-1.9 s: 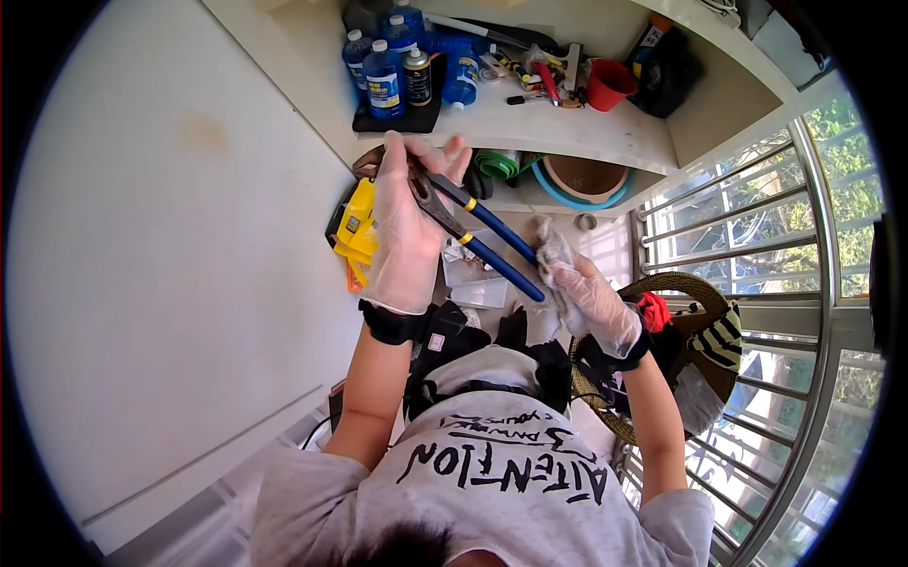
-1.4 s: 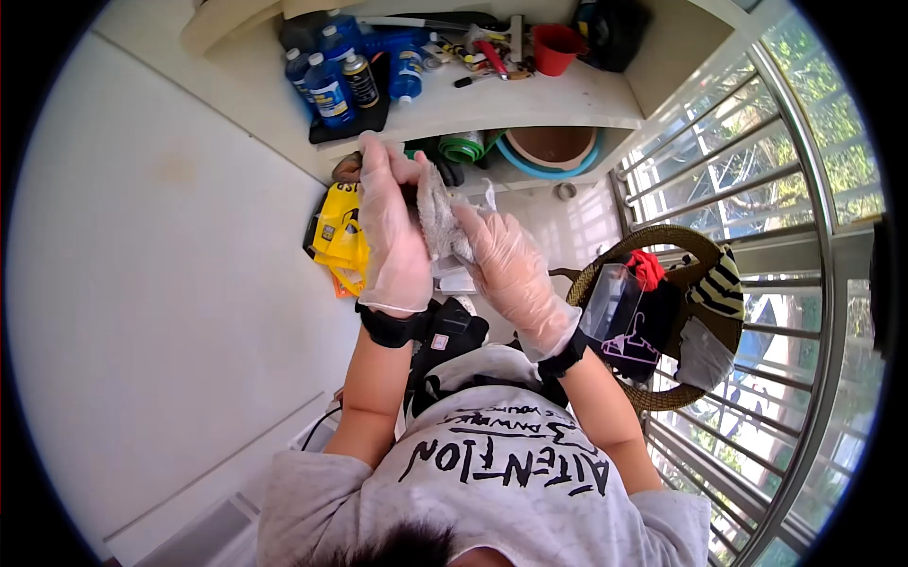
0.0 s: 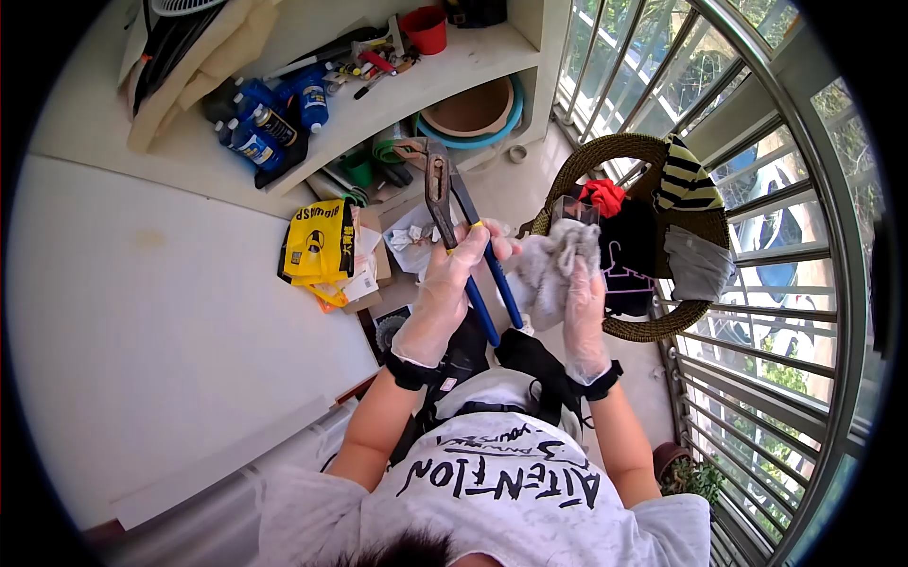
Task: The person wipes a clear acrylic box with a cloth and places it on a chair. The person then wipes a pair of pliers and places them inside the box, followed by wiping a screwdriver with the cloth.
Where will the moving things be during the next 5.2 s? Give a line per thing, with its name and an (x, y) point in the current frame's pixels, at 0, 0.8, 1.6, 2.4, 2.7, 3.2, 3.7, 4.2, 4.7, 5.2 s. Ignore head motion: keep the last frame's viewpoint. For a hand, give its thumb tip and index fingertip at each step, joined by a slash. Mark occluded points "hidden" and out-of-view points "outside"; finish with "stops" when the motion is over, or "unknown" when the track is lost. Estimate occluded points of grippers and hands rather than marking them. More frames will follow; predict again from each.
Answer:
blue-handled pliers: (457, 227) (450, 252) (453, 259) (506, 262) (497, 243) (487, 213) (474, 235) (476, 228) (457, 222) (470, 230)
gray cleaning cloth: (549, 266) (596, 203) (531, 213) (544, 228) (568, 261) (516, 257) (545, 315) (572, 270) (583, 311) (528, 289)
left hand: (479, 224)/(493, 224) (463, 266)/(447, 235) (457, 276)/(449, 250) (522, 277)/(528, 261) (529, 255)/(532, 249) (480, 229)/(524, 226) (497, 224)/(506, 222) (513, 231)/(510, 218) (496, 234)/(486, 209) (499, 226)/(499, 217)
right hand: (577, 253)/(566, 228) (582, 229)/(583, 199) (540, 242)/(537, 210) (558, 257)/(551, 229) (574, 273)/(565, 252) (535, 287)/(517, 253) (570, 329)/(552, 314) (589, 294)/(582, 270) (594, 311)/(585, 302) (531, 307)/(538, 293)

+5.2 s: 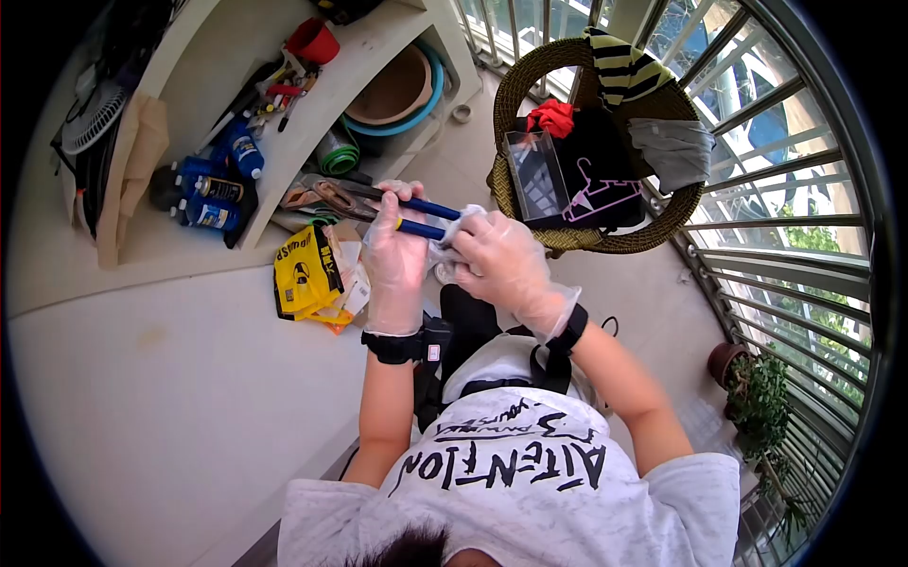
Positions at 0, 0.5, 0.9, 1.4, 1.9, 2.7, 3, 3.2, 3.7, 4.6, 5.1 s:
blue-handled pliers: (387, 207) (380, 199) (387, 211) (491, 222) (549, 197) (531, 182) (533, 191) (525, 187) (536, 185) (519, 179) (537, 174)
gray cleaning cloth: (454, 241) (428, 235) (513, 239) (520, 257) (568, 247) hidden hidden hidden (558, 258) (528, 230) (545, 234)
left hand: (389, 193)/(390, 183) (409, 201)/(385, 179) (403, 211)/(392, 184) (505, 216)/(503, 206) (465, 229)/(475, 226) (418, 289)/(425, 289) (418, 283)/(426, 282) (411, 275)/(420, 273) (381, 256)/(392, 254) (425, 279)/(434, 277) (489, 228)/(499, 234)
right hand: (466, 258)/(467, 241) (454, 251)/(452, 230) (514, 232)/(511, 238) (501, 275)/(520, 248) (539, 217)/(543, 223) (522, 201)/(538, 193) (527, 197)/(537, 190) (524, 193)/(531, 188) (545, 236)/(547, 239) (528, 205)/(526, 208) (543, 204)/(540, 210)

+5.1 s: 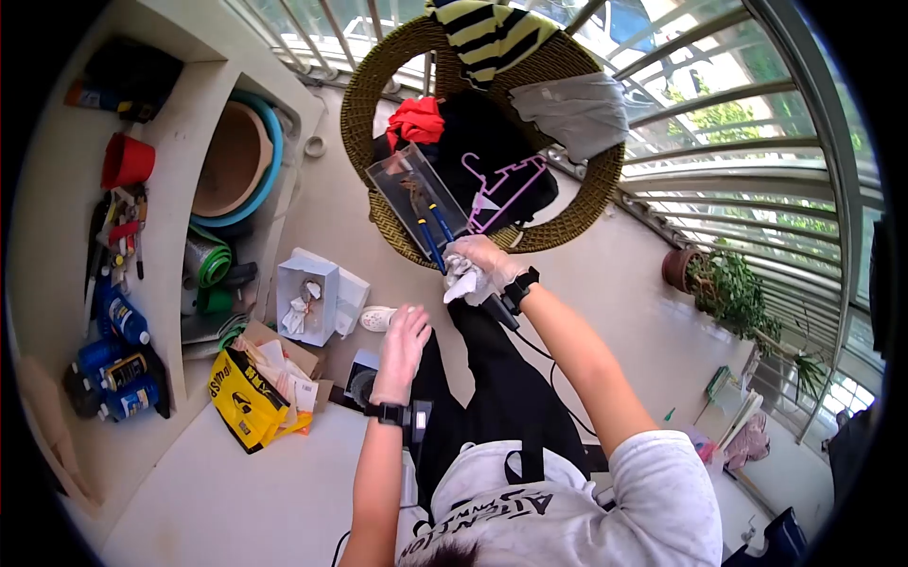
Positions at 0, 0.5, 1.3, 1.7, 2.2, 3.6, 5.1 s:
blue-handled pliers: (427, 215) (450, 261) (403, 207) (400, 207) stops
gray cleaning cloth: (464, 281) (508, 336) (445, 272) (443, 269) (491, 298) (104, 266) (131, 266)
left hand: (401, 307)/(413, 302) (457, 256)/(461, 250) (413, 233)/(392, 228) (413, 237)/(396, 223) (333, 308)/(337, 303) (119, 295)/(127, 289) (115, 285)/(122, 281)
right hand: (447, 247)/(447, 254) (482, 305)/(485, 301) (428, 241)/(442, 231) (431, 248)/(434, 215) (473, 266)/(470, 275) (96, 246)/(97, 248) (114, 211)/(115, 236)

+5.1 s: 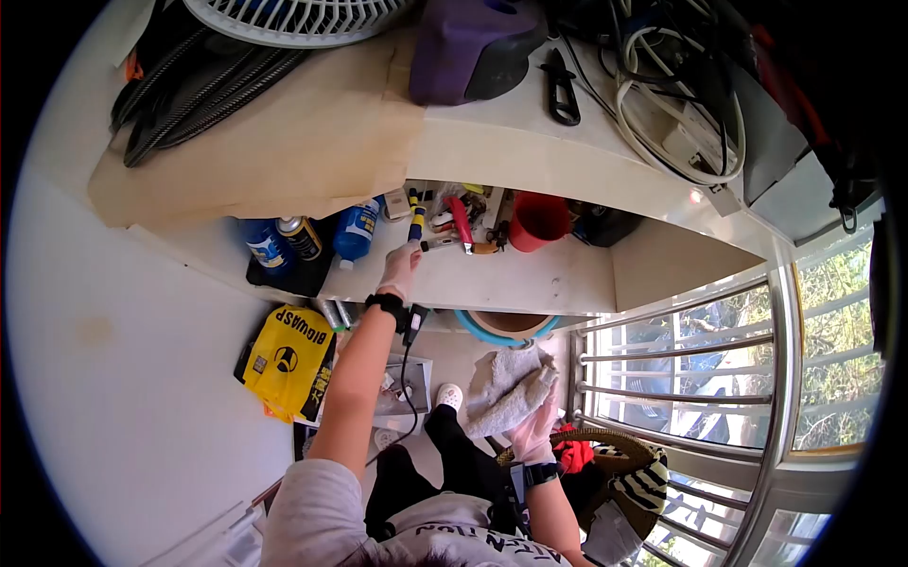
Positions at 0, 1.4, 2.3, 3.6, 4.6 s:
gray cleaning cloth: (508, 390) (396, 507) (372, 547) (326, 527) (342, 509)
blue and yellow screwdriver: (417, 220) (362, 526) (330, 564) (285, 560) (293, 560)
left hand: (414, 236)/(417, 243) (362, 505)/(373, 490) (363, 521)/(383, 495) (287, 494)/(308, 479) (290, 500)/(302, 496)
right hand: (561, 371)/(527, 351) (354, 499)/(408, 467) (371, 538)/(362, 517) (339, 508)/(315, 505) (358, 500)/(357, 493)

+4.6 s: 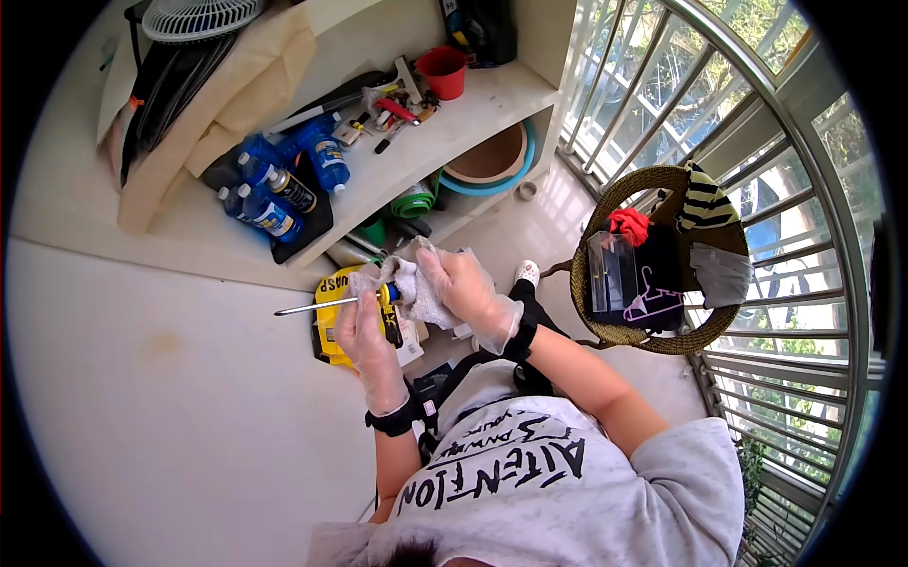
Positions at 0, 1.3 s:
gray cleaning cloth: (423, 288) (428, 308)
blue and yellow screwdriver: (372, 296) (373, 270)
left hand: (364, 290)/(376, 286) (384, 270)/(408, 259)
right hand: (423, 251)/(427, 268) (429, 294)/(420, 274)

